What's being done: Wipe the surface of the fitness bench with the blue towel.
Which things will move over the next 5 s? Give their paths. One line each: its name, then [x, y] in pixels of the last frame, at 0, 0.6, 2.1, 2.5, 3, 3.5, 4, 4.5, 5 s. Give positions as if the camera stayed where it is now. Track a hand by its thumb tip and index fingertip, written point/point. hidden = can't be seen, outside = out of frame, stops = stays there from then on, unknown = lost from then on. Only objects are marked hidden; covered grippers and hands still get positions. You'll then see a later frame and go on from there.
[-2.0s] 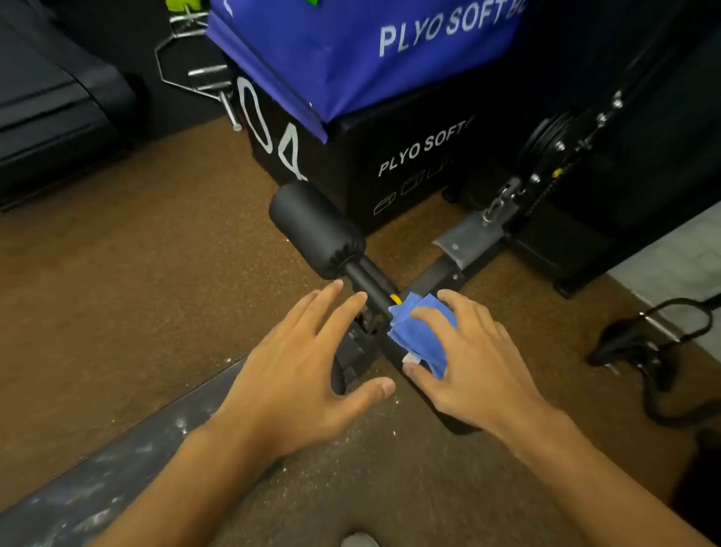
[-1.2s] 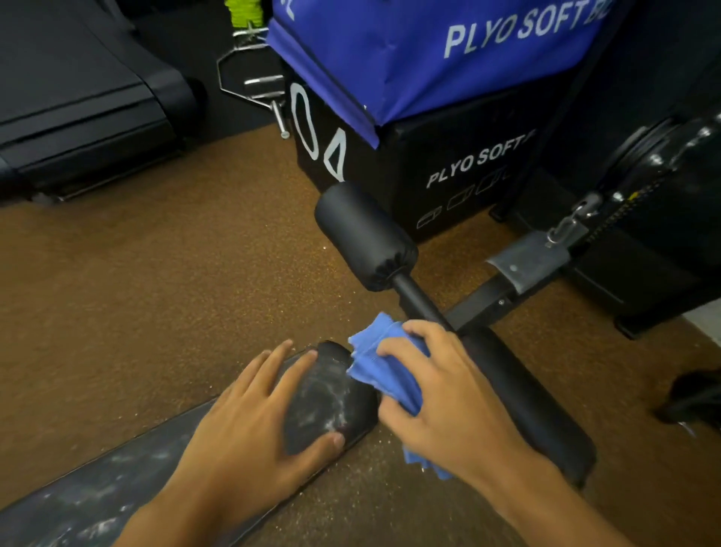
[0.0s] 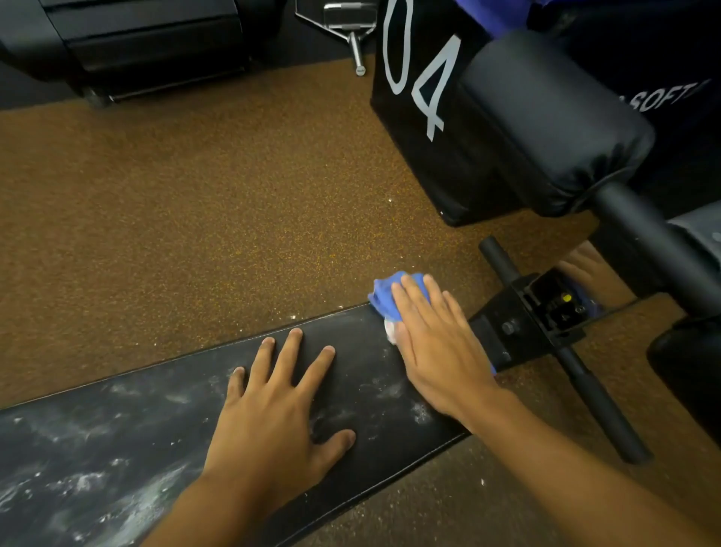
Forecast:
blue towel: [397, 299] [385, 321] [376, 336] [369, 343] [342, 383] [357, 401] [358, 369] [351, 342] [345, 316]
left hand: [357, 434]/[331, 346] [355, 431]/[329, 343] [348, 440]/[321, 342] [311, 473]/[290, 362] [308, 471]/[285, 360] [308, 467]/[285, 359] [245, 501]/[225, 385] stops
right hand: [403, 322]/[401, 284] [394, 366]/[384, 321] [383, 381]/[378, 332] [373, 386]/[372, 336] [348, 436]/[342, 380] [374, 457]/[361, 400] [370, 417]/[366, 365] [354, 379]/[358, 329] [342, 350]/[351, 306]

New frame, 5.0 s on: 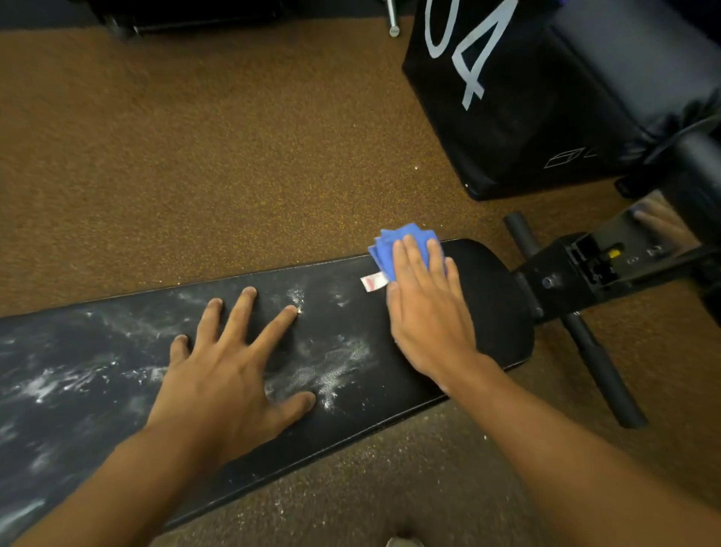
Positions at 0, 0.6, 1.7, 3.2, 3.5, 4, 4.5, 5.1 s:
blue towel: [402, 253] [373, 291] [373, 240] [293, 261] [333, 265] [321, 255] [325, 252] [253, 278]
left hand: [318, 398]/[293, 299] [317, 398]/[293, 300] [317, 392]/[291, 297] [241, 413]/[216, 307] [241, 410]/[216, 307] [240, 410]/[218, 308] [155, 454]/[127, 325] [127, 481]/[102, 354]
right hand: [399, 283]/[405, 246] [384, 337]/[372, 290] [377, 264]/[378, 229] [294, 288]/[301, 248] [343, 299]/[339, 258] [328, 290]/[328, 245] [328, 281]/[330, 240] [259, 317]/[257, 273]

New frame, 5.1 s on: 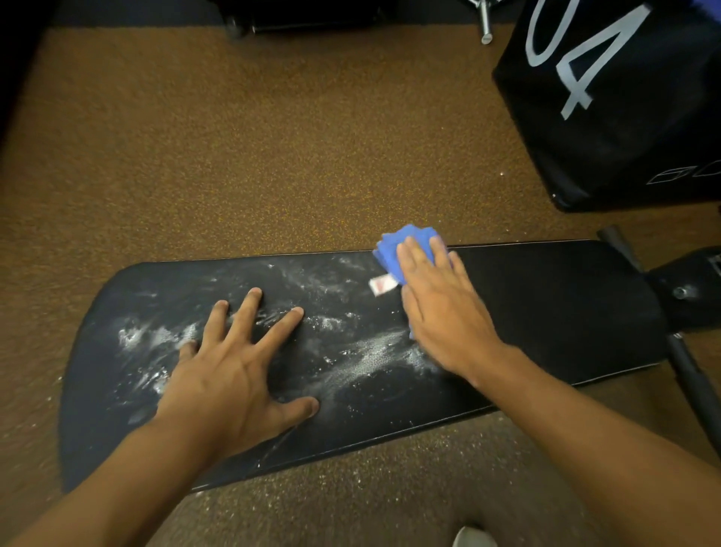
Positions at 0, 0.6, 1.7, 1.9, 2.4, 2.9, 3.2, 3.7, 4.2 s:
blue towel: [407, 253] [403, 300] [469, 256] [451, 264] [448, 320] [440, 341] [398, 321] [403, 330] [391, 347]
right hand: [412, 288]/[408, 249] [421, 345]/[404, 302] [482, 290]/[470, 254] [462, 306]/[453, 268] [460, 371]/[451, 323] [457, 392]/[447, 342] [407, 371]/[402, 321] [416, 381]/[406, 331] [407, 399]/[394, 348]

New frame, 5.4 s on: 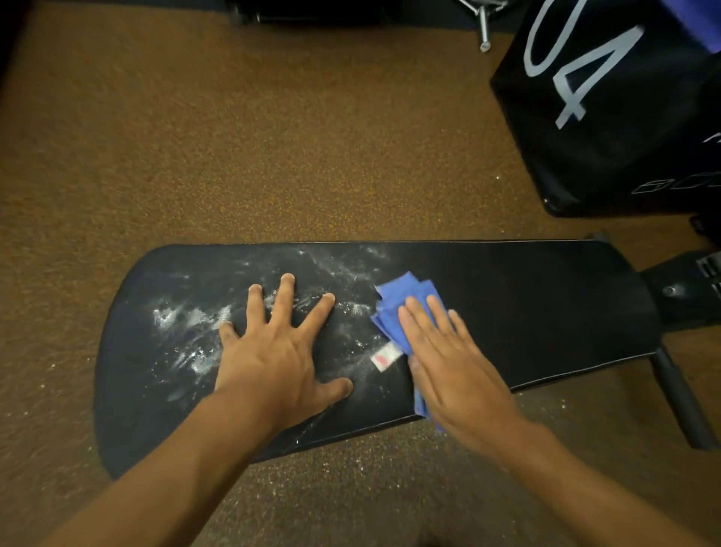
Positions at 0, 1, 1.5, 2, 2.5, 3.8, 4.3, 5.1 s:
blue towel: [407, 308] [399, 269] [388, 260] [372, 243] [361, 236] [347, 240] [344, 230] [362, 284]
left hand: [358, 380]/[330, 287] [302, 396]/[272, 292] [295, 391]/[264, 294] stops
right hand: [417, 355]/[408, 309] [414, 309]/[400, 270] [403, 296]/[392, 257] [384, 273]/[378, 236] [362, 260]/[363, 225] [360, 271]/[354, 234] [351, 252]/[352, 218] [376, 333]/[365, 290]

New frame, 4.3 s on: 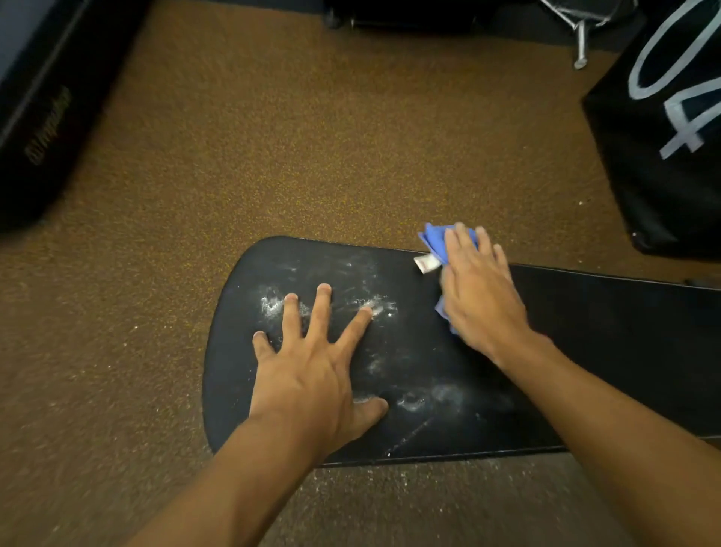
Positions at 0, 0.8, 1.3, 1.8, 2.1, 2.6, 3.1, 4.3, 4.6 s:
blue towel: [446, 244] [464, 303] [481, 304] [458, 307] [444, 343] [444, 329] [426, 321] [447, 316] [422, 360]
left hand: [392, 400]/[371, 301] [391, 402]/[370, 300] [394, 403]/[371, 304] [338, 432]/[309, 314] [334, 423]/[309, 316] [333, 421]/[308, 315] [333, 421]/[307, 316] [263, 326]/[224, 284] [263, 325]/[225, 283]
right hand: [453, 267]/[455, 232] [476, 356]/[465, 309] [486, 351]/[482, 304] [455, 350]/[458, 303] [457, 397]/[447, 343] [450, 378]/[447, 325] [421, 368]/[424, 316] [450, 364]/[447, 313] [440, 420]/[426, 363]

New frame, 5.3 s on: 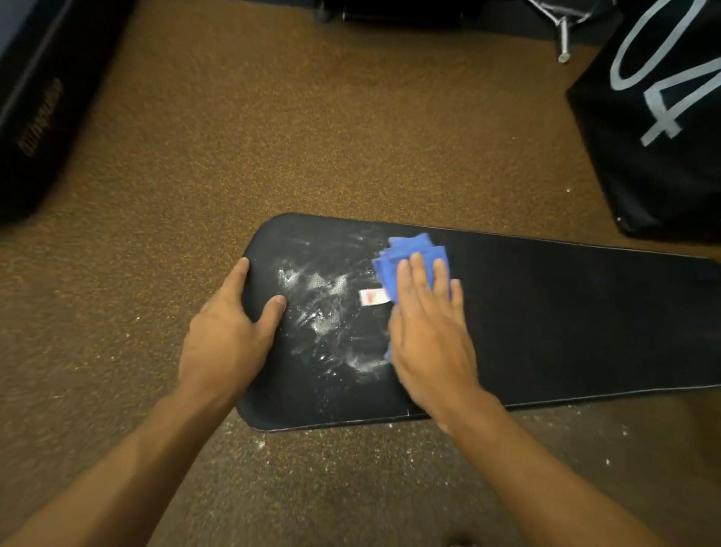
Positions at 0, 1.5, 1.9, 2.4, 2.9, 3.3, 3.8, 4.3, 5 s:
blue towel: [410, 266] [382, 321] [385, 301] [368, 268] [356, 249] [329, 240] [329, 249] [337, 234] [304, 243]
left hand: [282, 295]/[244, 257] [284, 297]/[245, 259] [285, 295]/[245, 257] [282, 294]/[242, 255] [280, 291]/[240, 253] [278, 292]/[239, 252] [256, 295]/[235, 255] [246, 308]/[241, 268] [245, 307]/[241, 267]
right hand: [404, 305]/[411, 262] [384, 375]/[383, 322] [384, 352]/[386, 302] [374, 315]/[369, 270] [368, 292]/[360, 249] [344, 285]/[333, 244] [349, 292]/[333, 252] [350, 272]/[338, 234] [317, 287]/[310, 247]

